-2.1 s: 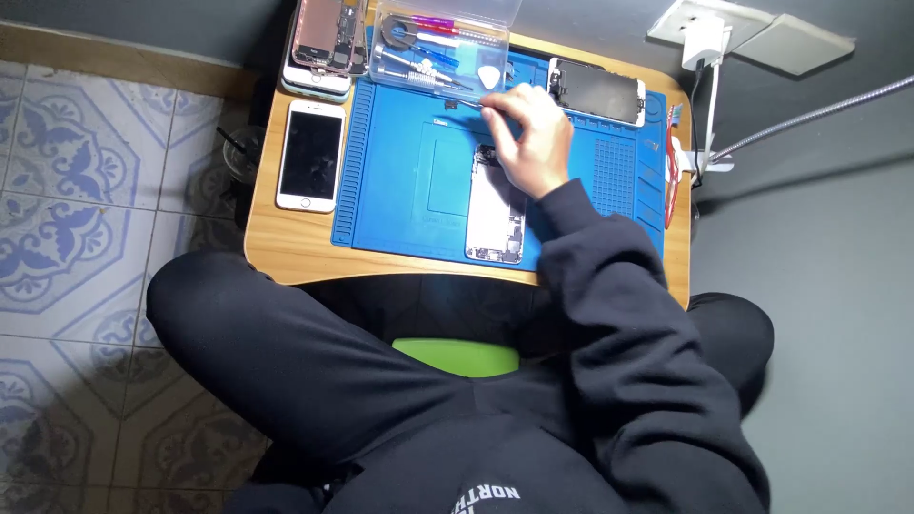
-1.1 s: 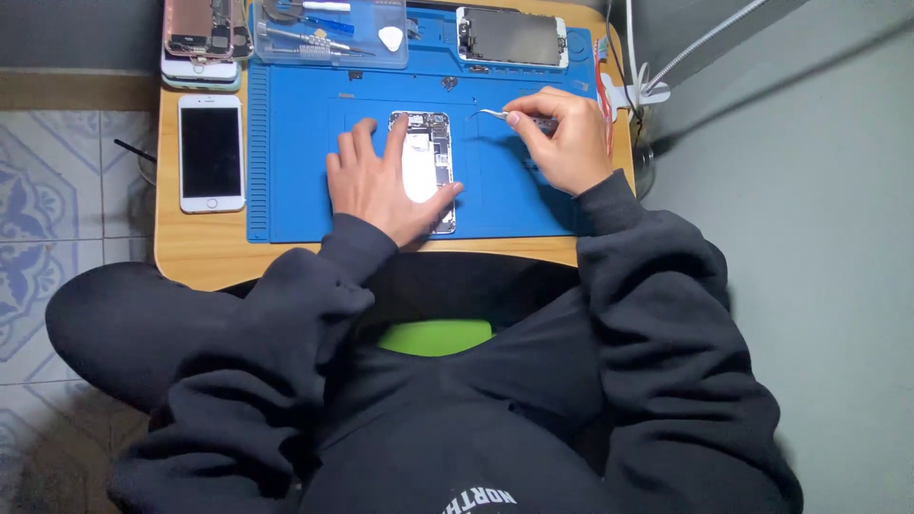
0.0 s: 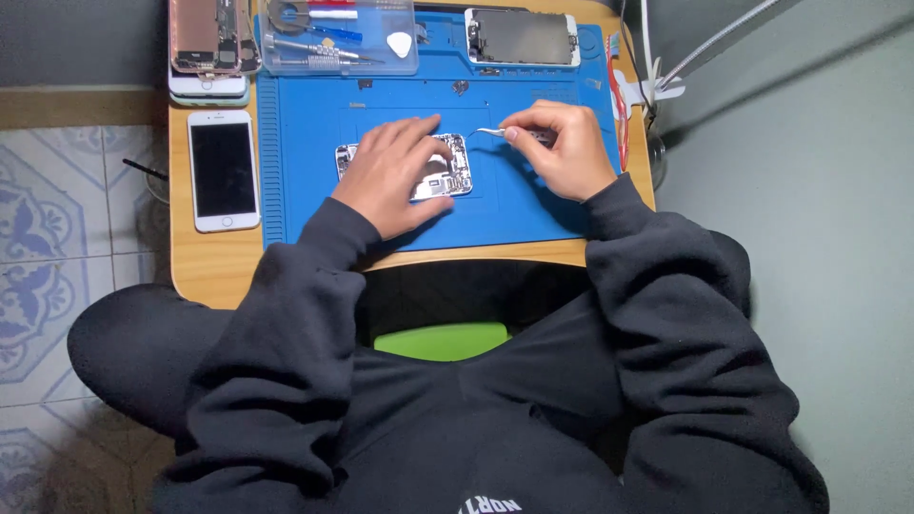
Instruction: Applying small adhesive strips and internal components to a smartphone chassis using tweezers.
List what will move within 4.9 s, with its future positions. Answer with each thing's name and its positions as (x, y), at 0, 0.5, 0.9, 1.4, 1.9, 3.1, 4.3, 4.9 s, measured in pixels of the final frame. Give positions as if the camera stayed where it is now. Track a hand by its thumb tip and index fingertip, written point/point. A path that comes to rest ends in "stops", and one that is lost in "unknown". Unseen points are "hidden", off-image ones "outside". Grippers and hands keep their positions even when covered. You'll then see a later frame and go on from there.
curved metal tweezers: (517, 134) (513, 139) (504, 138) (503, 139) (503, 139) (494, 159) (493, 167) (496, 160)
right hand: (512, 127)/(504, 129) (505, 136)/(499, 132) (493, 135)/(491, 134) (496, 136)/(492, 135) (494, 137)/(490, 135) (494, 162)/(489, 154) stops

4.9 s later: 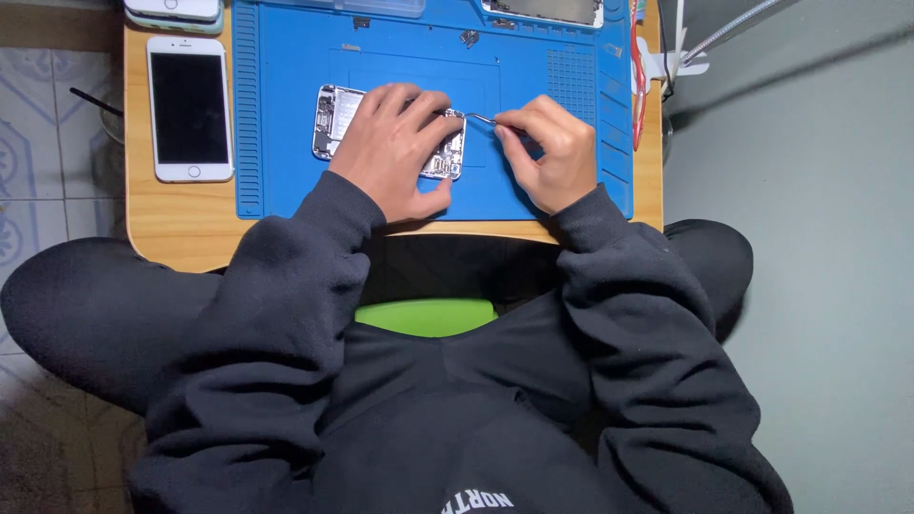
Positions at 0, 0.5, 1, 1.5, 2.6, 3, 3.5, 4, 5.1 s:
curved metal tweezers: (506, 126) (537, 84) (565, 105) (544, 103) outside outside (343, 8) (519, 108) (510, 132)
left hand: (441, 178)/(451, 121) (443, 175)/(452, 120) (445, 168)/(449, 117) (411, 159)/(400, 113) (402, 164)/(377, 115) (405, 163)/(378, 115) (404, 165)/(383, 122) (411, 171)/(402, 123) (413, 160)/(404, 120)
right hand: (503, 131)/(497, 122) (545, 104)/(533, 99) (533, 108)/(539, 97) (526, 114)/(531, 106) (301, 4)/outside (300, 2)/outside (328, 15)/(332, 10) (497, 104)/(496, 111) (487, 134)/(489, 132)

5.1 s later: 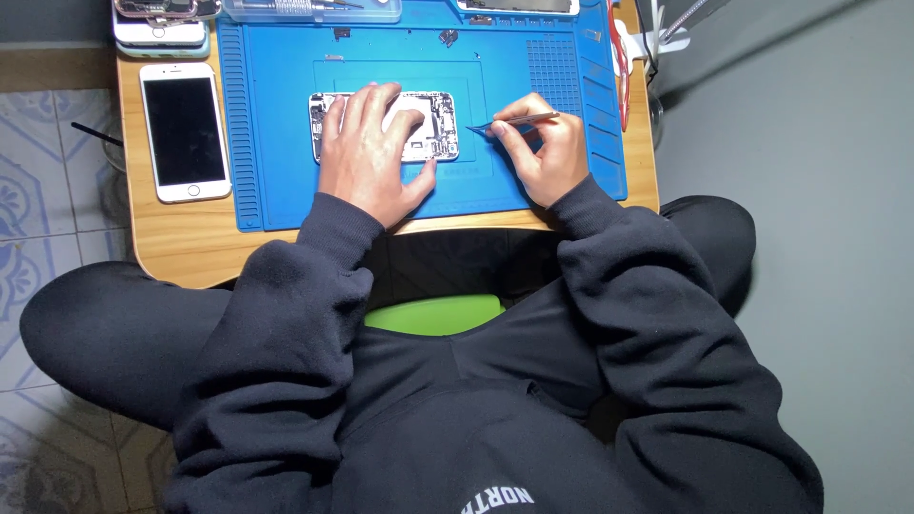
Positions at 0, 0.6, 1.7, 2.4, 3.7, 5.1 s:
curved metal tweezers: (517, 121) (517, 123) (506, 160) (515, 140) (499, 101) (494, 105)
left hand: (423, 159)/(412, 120) (422, 156)/(410, 118) (423, 156)/(410, 119) (423, 156)/(411, 117) (457, 160)/(442, 100) (455, 153)/(440, 96)
right hand: (495, 125)/(496, 123) (496, 127)/(496, 124) (489, 154)/(489, 151) (494, 140)/(497, 135) (480, 102)/(482, 98) (476, 106)/(478, 103)

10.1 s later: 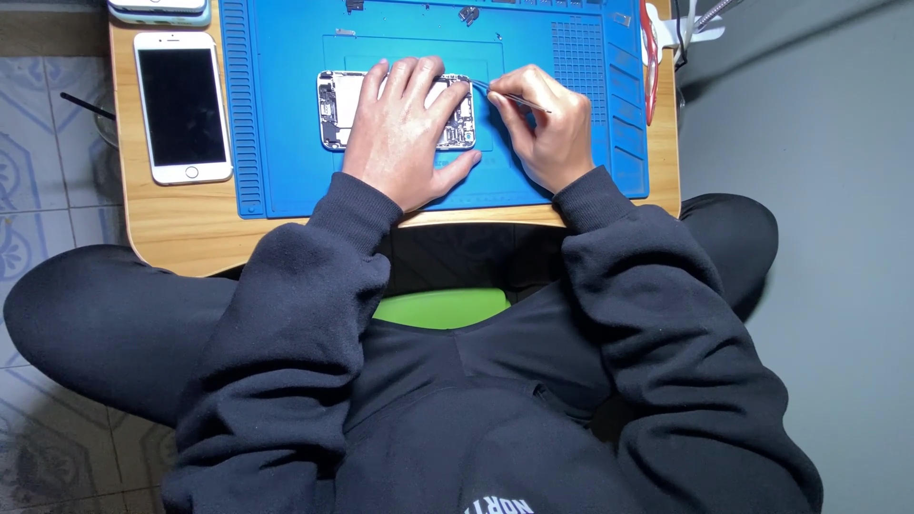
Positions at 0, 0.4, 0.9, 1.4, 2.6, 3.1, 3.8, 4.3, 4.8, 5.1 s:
curved metal tweezers: (511, 97) (512, 95) (511, 99) (513, 97) (510, 98) (511, 101) (512, 102) (593, 75) (612, 67) hidden
right hand: (493, 96)/(494, 91) (492, 94)/(495, 91) (492, 95)/(494, 91) (493, 95)/(496, 92) (492, 96)/(495, 93) (492, 98)/(494, 94) (494, 98)/(495, 95) (564, 58)/(562, 46) (612, 48)/(611, 22) (599, 56)/(598, 29)

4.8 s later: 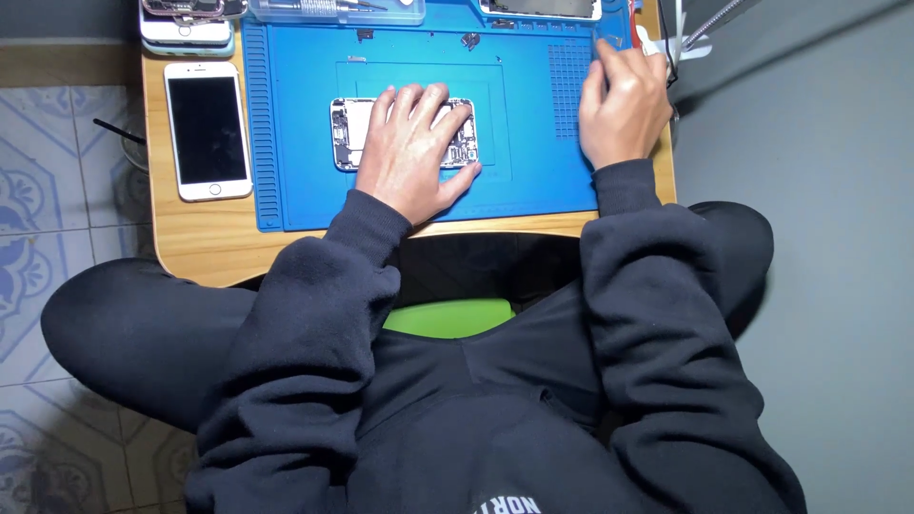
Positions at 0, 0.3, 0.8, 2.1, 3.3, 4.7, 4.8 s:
curved metal tweezers: (603, 83) hidden hidden (578, 65) stops
right hand: (603, 66)/(600, 43) (591, 74)/(589, 49) (579, 17)/(577, 9) (487, 68)/(492, 47) (475, 92)/(501, 45) stops

